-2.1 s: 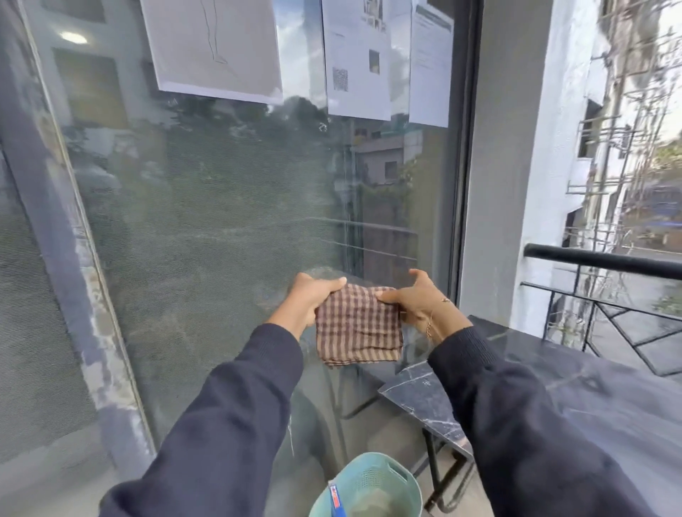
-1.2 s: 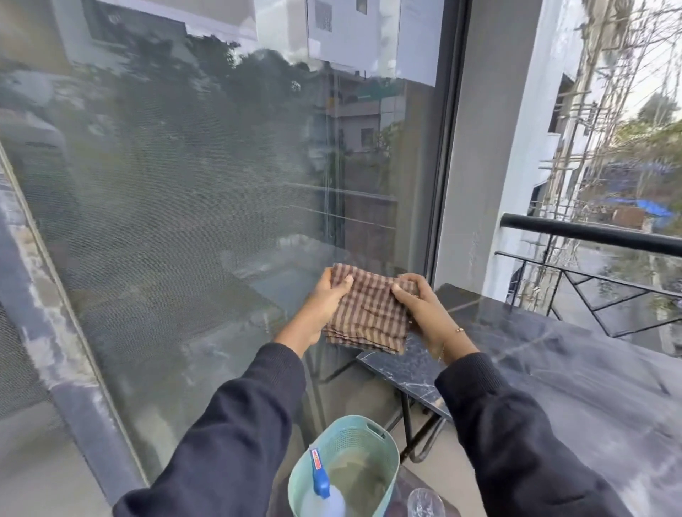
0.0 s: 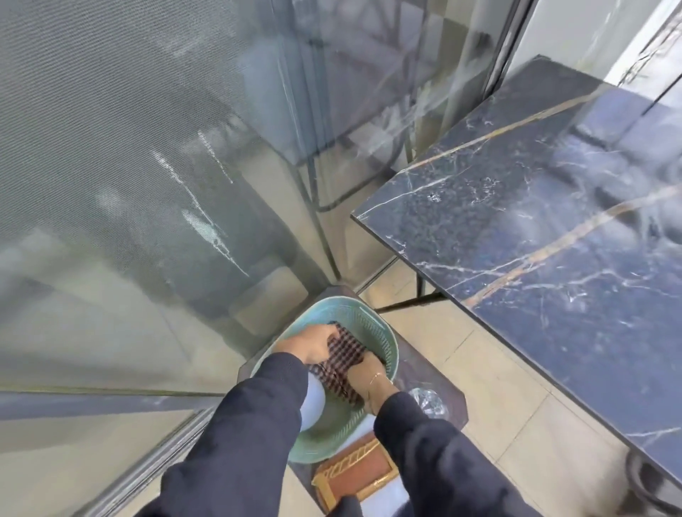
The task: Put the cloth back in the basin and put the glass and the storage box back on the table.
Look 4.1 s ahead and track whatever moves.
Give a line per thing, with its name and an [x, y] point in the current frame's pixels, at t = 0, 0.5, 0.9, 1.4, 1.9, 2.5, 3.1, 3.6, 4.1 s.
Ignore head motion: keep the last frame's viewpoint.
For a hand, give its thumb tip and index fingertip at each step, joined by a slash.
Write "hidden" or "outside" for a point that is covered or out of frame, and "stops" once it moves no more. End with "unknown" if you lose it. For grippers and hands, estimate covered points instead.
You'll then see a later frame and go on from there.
clear drinking glass: [428, 404] [428, 404] [420, 412] [419, 414] [540, 348] outside outside outside outside
left hand: [321, 347]/[337, 334] [397, 422]/[400, 397] [416, 448]/[408, 399] [417, 455]/[416, 407] [548, 385]/[526, 309] outside outside [661, 229]/[631, 200] [431, 385]/[424, 371]
right hand: [354, 365]/[356, 354] [433, 417]/[441, 392] [439, 453]/[450, 406] [424, 442]/[432, 399] [583, 393]/[604, 328] outside outside outside [487, 404]/[505, 377]

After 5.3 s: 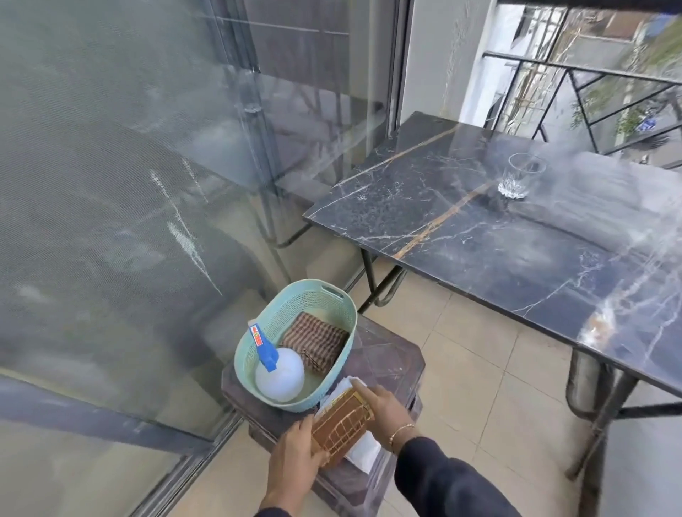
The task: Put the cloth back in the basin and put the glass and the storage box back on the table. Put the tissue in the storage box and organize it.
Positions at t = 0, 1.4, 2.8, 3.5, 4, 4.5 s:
gold wire storage box with wooden base: [342, 424] [620, 103] [586, 209] [578, 204] stops
stack of white tissues: [361, 447] [361, 447] [361, 447] [361, 447] [361, 447] [360, 423]
left hand: [328, 448]/[318, 409] [615, 41]/[609, 6] [576, 183]/[576, 159] [421, 274]/[423, 259] [330, 410]/[329, 393] [340, 441]/[335, 424]
right hand: [369, 408]/[348, 371] outside [635, 195]/[636, 172] [501, 256]/[491, 237] [391, 386]/[382, 373] [372, 432]/[389, 408]

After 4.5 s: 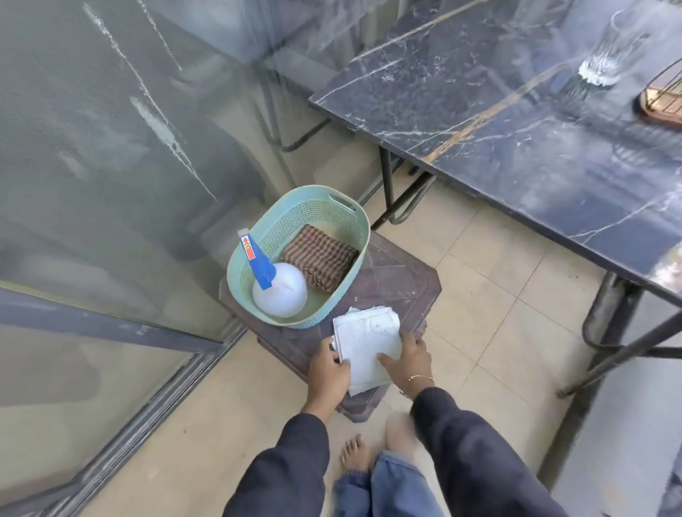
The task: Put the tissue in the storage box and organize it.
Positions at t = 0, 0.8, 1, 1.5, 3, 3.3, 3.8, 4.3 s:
clear drinking glass: [615, 50] [615, 50] [615, 50] [615, 50] [615, 50] [615, 50] [621, 43] [612, 27]
gold wire storage box with wooden base: [664, 96] [664, 96] [664, 96] [664, 96] [664, 96] [664, 96] outside outside
stack of white tissues: [367, 346] [440, 215] [506, 157] outside [639, 105] [632, 111] [623, 129] [636, 78]
left hand: [344, 361]/[340, 344] [461, 210]/[461, 212] [537, 164]/[544, 140] outside outside outside [637, 56]/outside [638, 21]/outside
right hand: [379, 355]/[399, 332] [497, 218]/[495, 198] [627, 162]/[618, 137] outside outside outside outside outside

